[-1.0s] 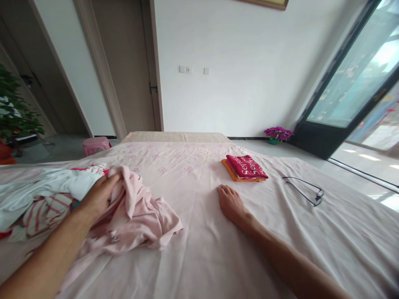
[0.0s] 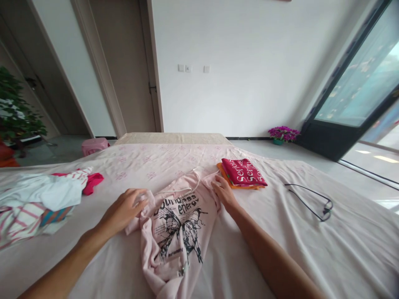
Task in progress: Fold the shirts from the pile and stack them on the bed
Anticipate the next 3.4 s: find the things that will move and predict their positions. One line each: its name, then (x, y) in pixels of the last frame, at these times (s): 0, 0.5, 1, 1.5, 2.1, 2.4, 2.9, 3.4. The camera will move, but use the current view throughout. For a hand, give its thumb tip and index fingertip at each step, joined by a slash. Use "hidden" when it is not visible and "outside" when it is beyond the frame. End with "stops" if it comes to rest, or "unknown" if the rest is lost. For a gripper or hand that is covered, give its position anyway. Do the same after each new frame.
pink T-shirt with butterfly print: (178, 228) (175, 232) (174, 235) (173, 236) (176, 240) (189, 213) (171, 212) (174, 136)
left hand: (147, 201)/(148, 194) (114, 199)/(115, 196) (124, 204)/(126, 200) (129, 204)/(130, 204) (167, 191)/(162, 179) (174, 231)/(177, 222) (126, 202)/(133, 188) (100, 135)/(106, 129)

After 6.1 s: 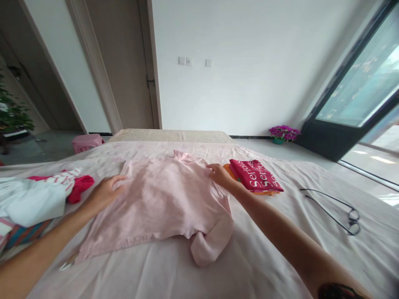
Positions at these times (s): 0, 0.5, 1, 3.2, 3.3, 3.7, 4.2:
pink T-shirt with butterfly print: (163, 202) (167, 200) (161, 208) (165, 223) (165, 223) (169, 215) (165, 216)
left hand: (128, 185)/(125, 179) (87, 247)/(102, 241) (132, 206)/(132, 206) (111, 234)/(122, 230) (120, 225)/(132, 220) (152, 205)/(152, 191) (109, 228)/(116, 208)
right hand: (211, 174)/(206, 167) (222, 194)/(219, 186) (211, 183)/(211, 175) (219, 232)/(209, 228) (214, 219)/(204, 214) (191, 195)/(192, 181) (224, 208)/(220, 195)

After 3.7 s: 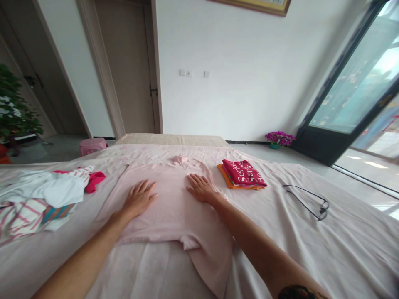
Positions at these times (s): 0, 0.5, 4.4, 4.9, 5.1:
left hand: (155, 195)/(154, 184) (120, 211)/(125, 196) (126, 227)/(132, 210) (122, 234)/(130, 213) (138, 224)/(140, 216)
right hand: (188, 187)/(189, 176) (215, 197)/(211, 187) (228, 195)/(229, 199) (229, 205)/(225, 200) (226, 192)/(223, 192)

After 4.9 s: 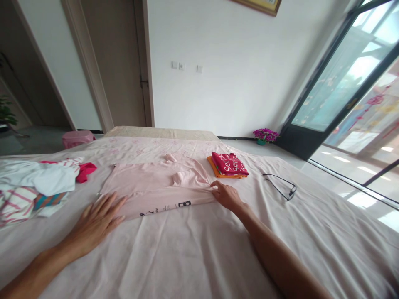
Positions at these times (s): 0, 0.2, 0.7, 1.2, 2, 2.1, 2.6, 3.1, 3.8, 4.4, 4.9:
pink T-shirt with butterfly print: (160, 188) (160, 187) (156, 188) stops
left hand: (117, 218)/(124, 200) (132, 208)/(134, 202) (187, 190)/(190, 181) (185, 189)/(182, 177) (183, 188)/(178, 177) (182, 186)/(178, 177) (173, 180)/(173, 176) (181, 189)/(187, 189) (180, 183)/(184, 178) (166, 195)/(164, 181) (129, 198)/(127, 185)
right hand: (215, 190)/(213, 186) (213, 179)/(211, 180) (202, 175)/(200, 173) (205, 171)/(202, 170) (194, 179)/(195, 171) (195, 178)/(195, 171) (198, 176)/(197, 168) (201, 176)/(196, 167) (190, 179)/(187, 173) (191, 179)/(193, 171) (190, 178)/(192, 171)

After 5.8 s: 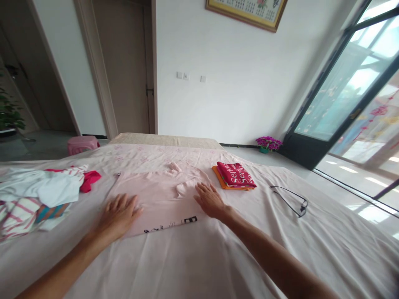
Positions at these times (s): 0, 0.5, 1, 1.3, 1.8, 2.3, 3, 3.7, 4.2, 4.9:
pink T-shirt with butterfly print: (162, 200) (160, 201) (155, 203) (155, 203) (155, 207) stops
left hand: (140, 209)/(137, 197) (141, 199)/(142, 187) (124, 173)/(125, 167) (128, 174)/(127, 173) unknown
right hand: (195, 196)/(195, 187) (190, 186)/(190, 177) (193, 166)/(192, 163) (190, 167)/(189, 166) (205, 193)/(201, 188) (210, 201)/(205, 201) (212, 177)/(207, 177) (214, 189)/(207, 188) (214, 190)/(208, 188) (207, 182)/(203, 183)

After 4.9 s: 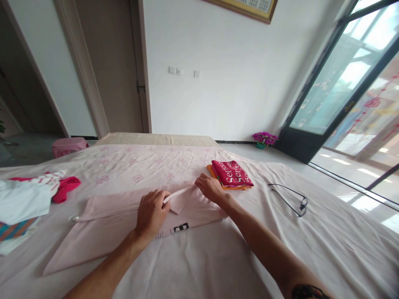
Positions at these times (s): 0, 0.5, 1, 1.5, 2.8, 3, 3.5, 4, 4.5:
left hand: (167, 199)/(170, 198) (173, 210)/(180, 209) (172, 212)/(180, 212) (181, 220)/(184, 219) (105, 202)/(104, 203) (103, 206)/(102, 206) (122, 215)/(127, 213) (133, 217)/(140, 211) (121, 204)/(125, 200)
right hand: (199, 183)/(195, 185) (205, 182)/(197, 178) (207, 179)/(201, 177) (209, 177)/(204, 176) (167, 215)/(162, 200) (166, 214)/(161, 200) (167, 214)/(160, 204) (171, 206)/(166, 200) (191, 192)/(196, 182)

